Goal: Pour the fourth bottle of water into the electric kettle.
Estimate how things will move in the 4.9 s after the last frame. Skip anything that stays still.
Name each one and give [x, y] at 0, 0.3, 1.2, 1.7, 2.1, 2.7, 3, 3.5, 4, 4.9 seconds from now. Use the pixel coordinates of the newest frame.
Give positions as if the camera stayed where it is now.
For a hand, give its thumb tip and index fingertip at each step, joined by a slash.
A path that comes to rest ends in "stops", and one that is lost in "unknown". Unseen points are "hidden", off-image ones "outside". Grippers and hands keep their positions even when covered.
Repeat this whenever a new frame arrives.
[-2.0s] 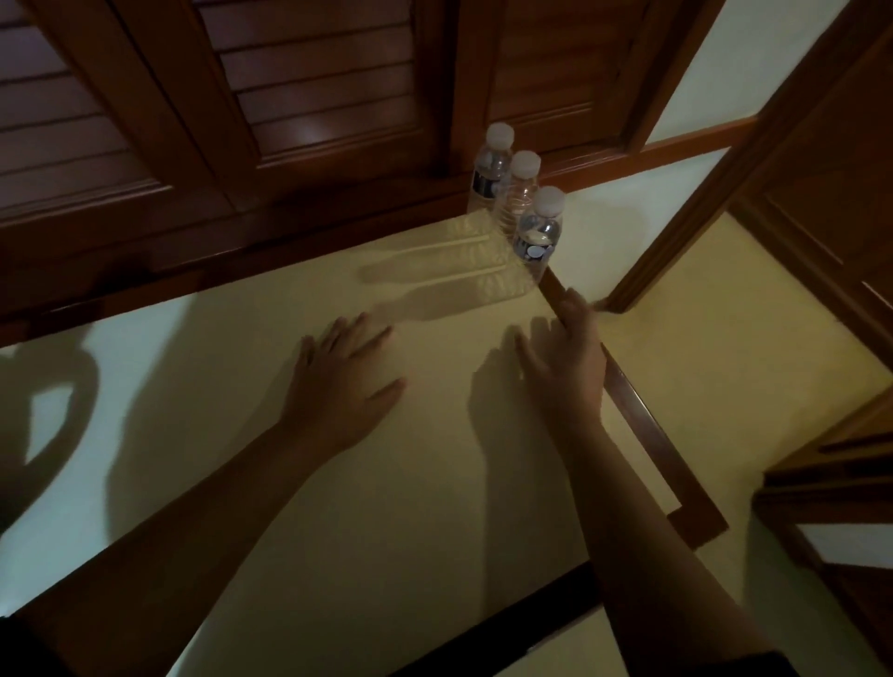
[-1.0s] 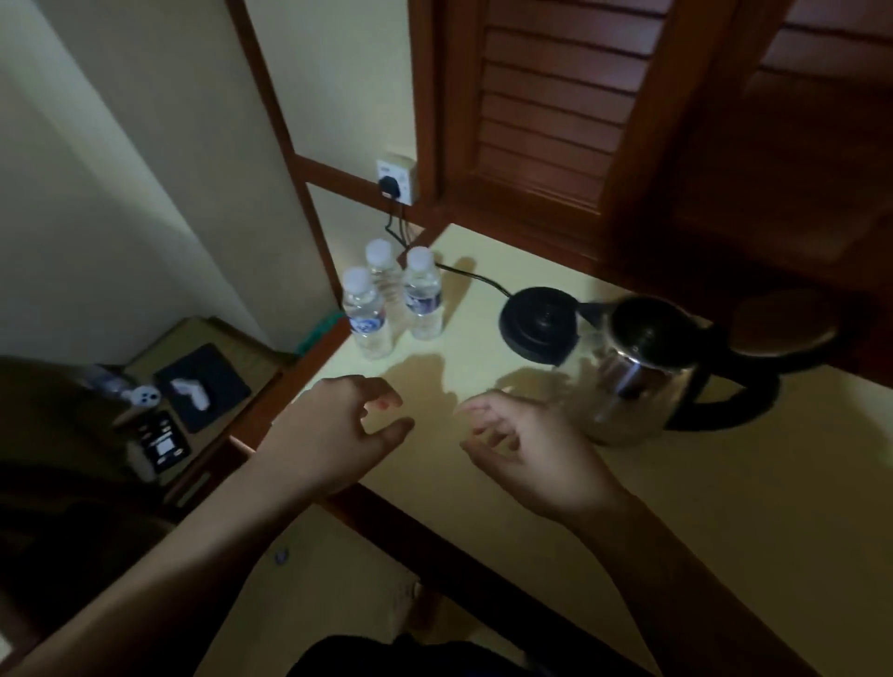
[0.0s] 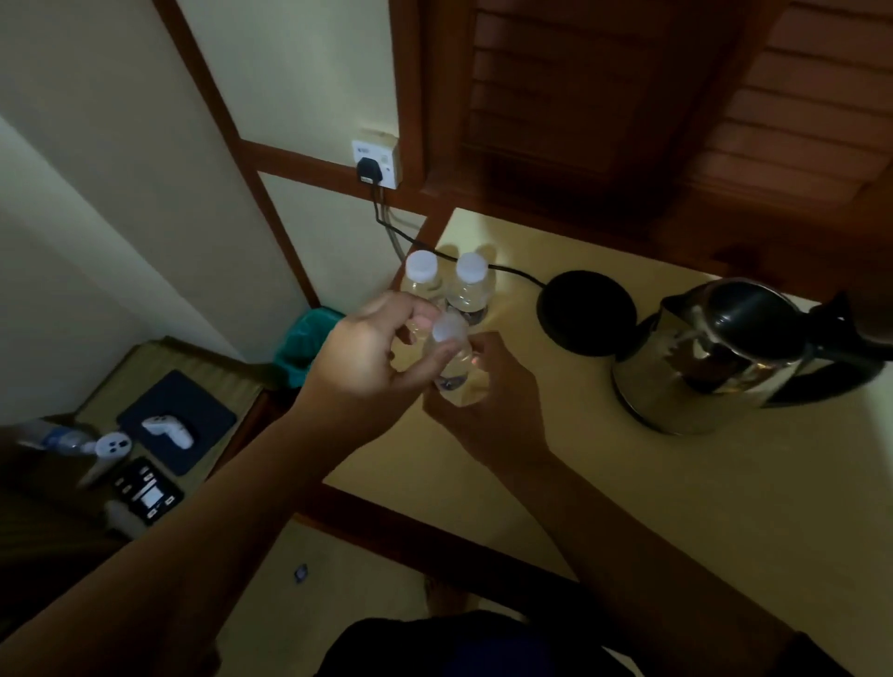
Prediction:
clear water bottle with blue label: [451, 363] [571, 417] [653, 475] [659, 478] [660, 481] [651, 474] [646, 471] [651, 462] [654, 460] [674, 464]
white bottle cap: [449, 329] [588, 379] [744, 480] [743, 476] [742, 485] [759, 483] [762, 479] [770, 465] [762, 425] [690, 462]
left hand: [451, 343]/[436, 323] [585, 400]/[595, 354] [761, 493]/[726, 454] [762, 486]/[710, 453] [721, 498]/[741, 455] [738, 497]/[772, 451] [734, 488]/[783, 443] [769, 499]/[765, 427] [748, 445]/[745, 395] [686, 498]/[694, 422]
right hand: [426, 386]/[459, 352] [545, 444]/[571, 387] [656, 504]/[678, 448] [669, 509]/[689, 450] [664, 508]/[682, 458] [650, 506]/[672, 456] [646, 509]/[671, 462] [649, 498]/[689, 461] [651, 498]/[692, 456] [788, 493]/[807, 442]

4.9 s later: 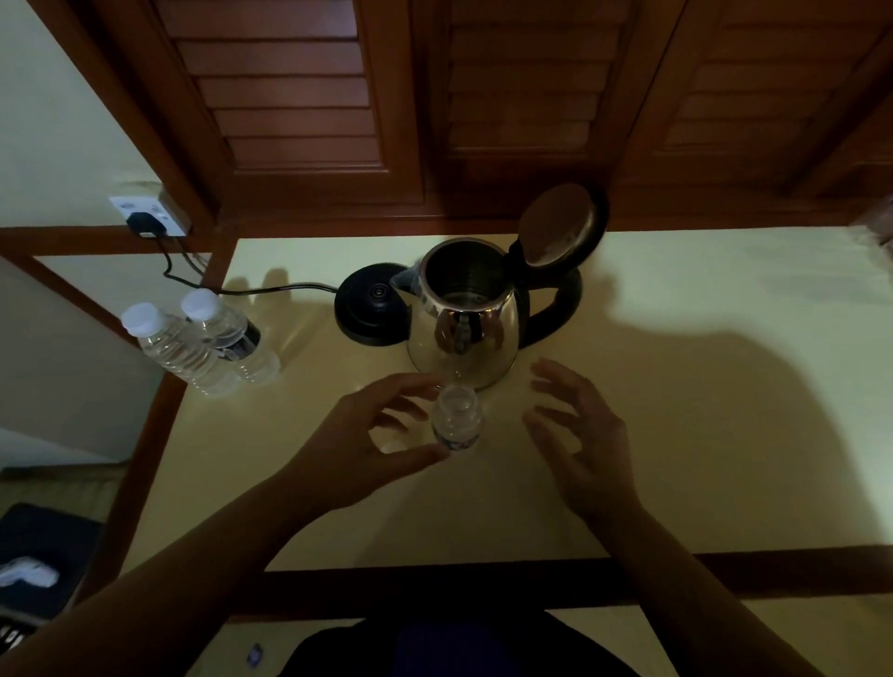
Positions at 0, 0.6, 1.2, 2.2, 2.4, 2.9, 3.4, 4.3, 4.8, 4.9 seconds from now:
clear water bottle with blue label: [456, 420] [426, 385] [388, 315] [378, 289] [378, 288] [378, 285] [379, 282] [374, 274] stops
white bottle cap: [412, 425] [397, 453] stops
left hand: [444, 451]/[441, 380] [440, 409]/[431, 359] [406, 330]/[401, 265] [420, 307]/[428, 247] [418, 310]/[431, 246] [418, 309]/[427, 246] [423, 310]/[438, 247] [423, 301]/[441, 240] stops
right hand: [526, 413]/[541, 362] [466, 381]/[530, 303] [463, 368]/[521, 303] [465, 370]/[521, 305] [465, 370]/[522, 307] [466, 370]/[523, 306] stops

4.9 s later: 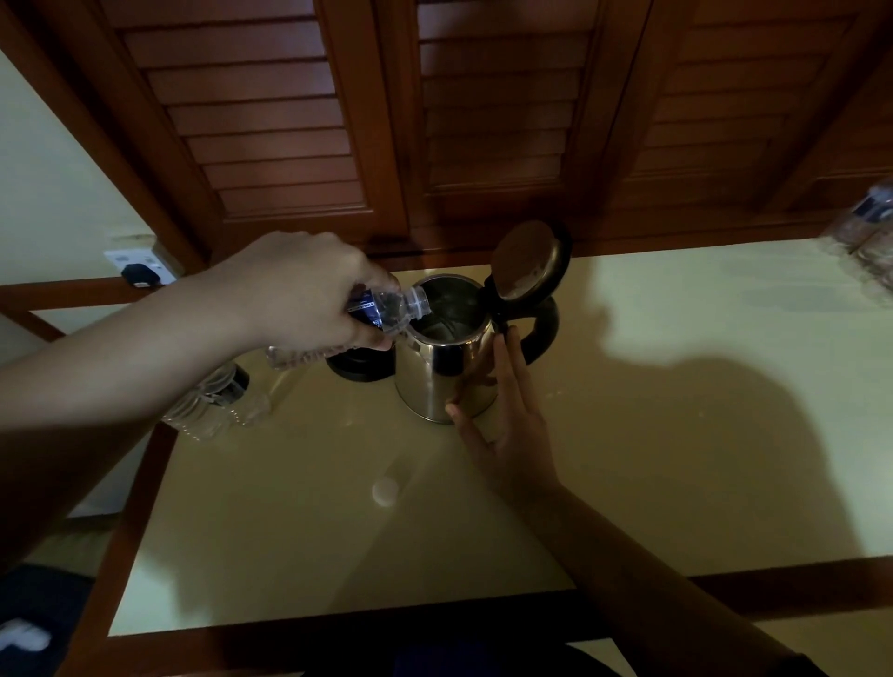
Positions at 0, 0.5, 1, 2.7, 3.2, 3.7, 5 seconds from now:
clear water bottle with blue label: [352, 315] [353, 315] [356, 312] [374, 307] [384, 310] [396, 314] [437, 463]
white bottle cap: [385, 491] [385, 491] [385, 491] [385, 491] [385, 491] [385, 491] [413, 431]

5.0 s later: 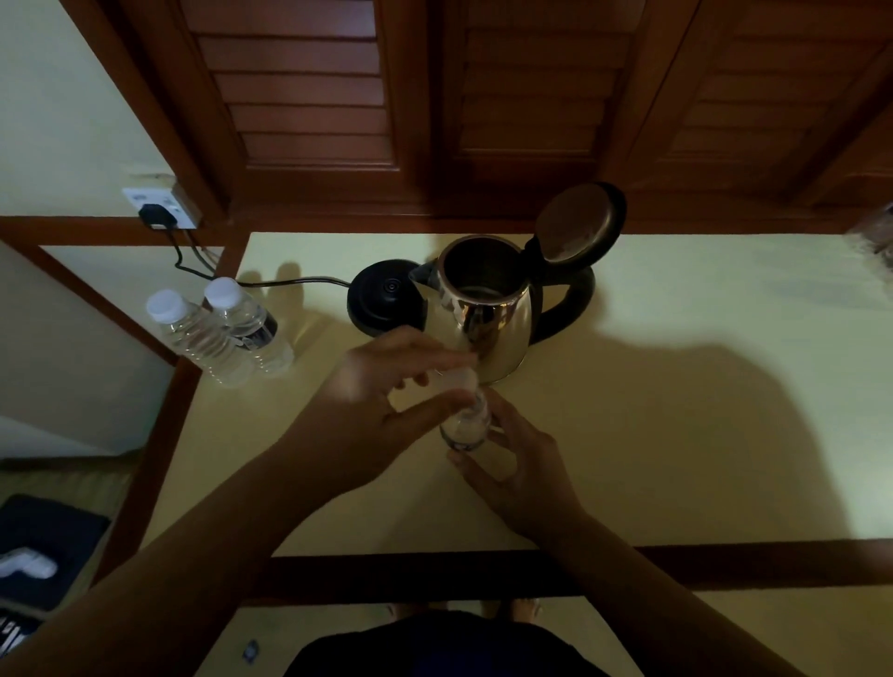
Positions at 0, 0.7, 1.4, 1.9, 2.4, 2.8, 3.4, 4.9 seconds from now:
clear water bottle with blue label: [465, 420] [470, 427] [473, 427] [474, 426] [469, 426] [480, 427] [708, 391] [872, 214]
white bottle cap: [458, 381] [475, 405] [479, 406] [480, 403] [478, 403] [486, 405] [741, 359] outside
left hand: [464, 390]/[472, 355] [484, 426]/[496, 381] [482, 424]/[493, 381] [500, 423]/[474, 386] [476, 418]/[502, 394] [493, 460]/[492, 388] [712, 415]/[707, 356] [869, 243]/[848, 214]
right hand: [453, 449]/[472, 381] [458, 450]/[476, 386] [461, 448]/[477, 384] [463, 448]/[475, 385] [467, 450]/[472, 389] [477, 467]/[487, 398] [729, 449]/[727, 410] [879, 344]/[879, 310]

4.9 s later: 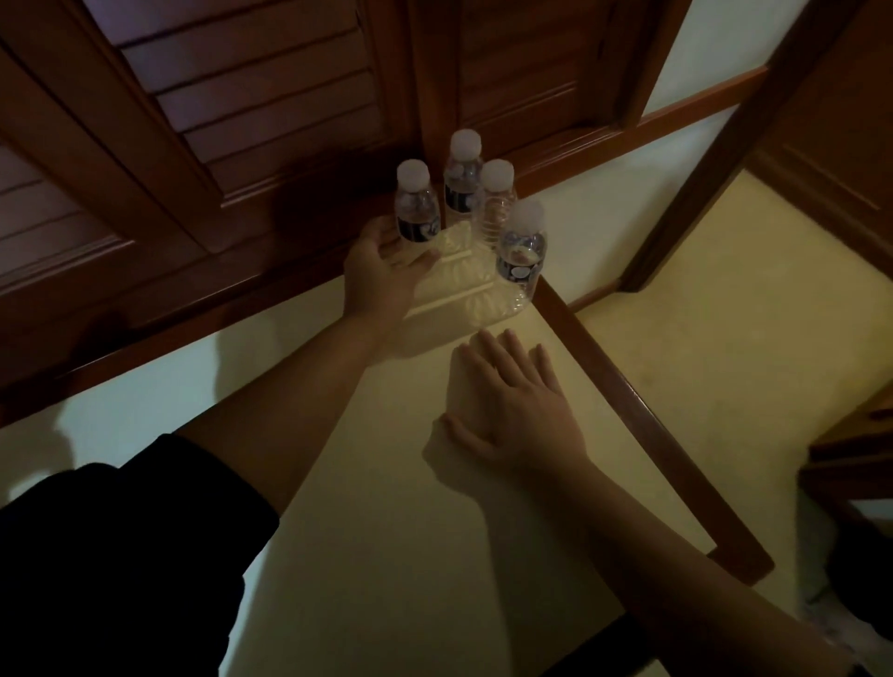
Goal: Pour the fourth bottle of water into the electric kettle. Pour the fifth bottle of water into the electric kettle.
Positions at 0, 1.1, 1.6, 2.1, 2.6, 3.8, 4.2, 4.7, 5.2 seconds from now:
left hand: [436, 254]/[405, 224] [352, 451]/[341, 415] outside outside outside outside outside outside outside
right hand: [447, 412]/[467, 340] [406, 461]/[407, 391] outside outside outside outside outside outside outside

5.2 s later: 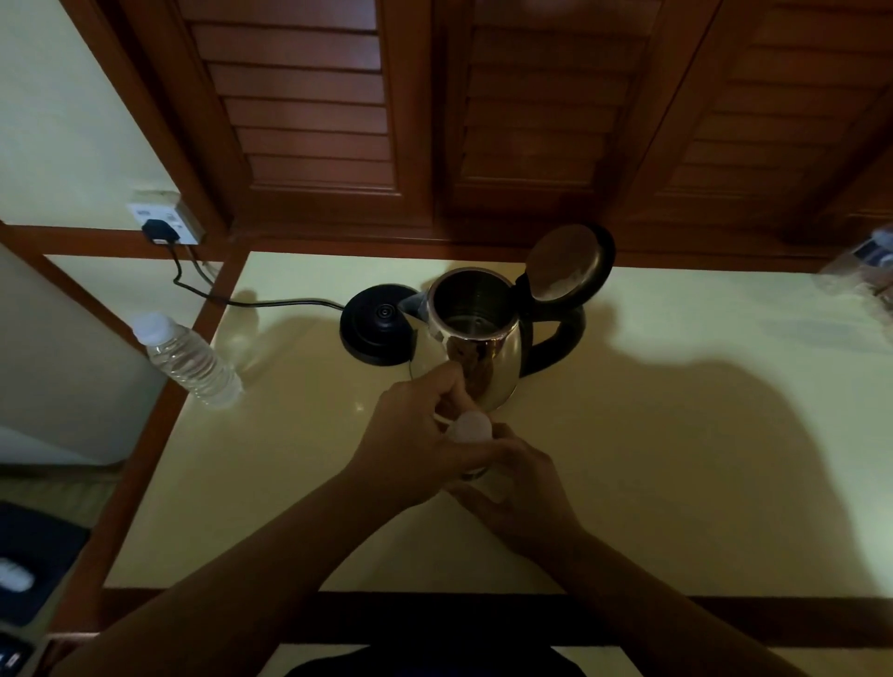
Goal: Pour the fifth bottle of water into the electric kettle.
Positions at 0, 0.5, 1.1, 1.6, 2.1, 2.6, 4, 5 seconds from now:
clear water bottle with dark blue label: [472, 454] [473, 448] [470, 447] [469, 448] [407, 362] [382, 324] [387, 292] [390, 288]
white bottle cap: [472, 429] [466, 426] [397, 480] stops
left hand: [519, 448]/[469, 415] [477, 436]/[487, 394] [410, 513]/[423, 447] [476, 477]/[478, 413] [432, 384]/[428, 332] [417, 351]/[397, 300] [427, 323]/[426, 277] [429, 325]/[426, 271]
right hand: [449, 473]/[461, 442] [453, 471]/[466, 421] [448, 476]/[462, 424] [517, 457]/[530, 377] [465, 416]/[517, 340] [468, 404]/[517, 339] [461, 407]/[517, 342] [463, 409]/[512, 345]

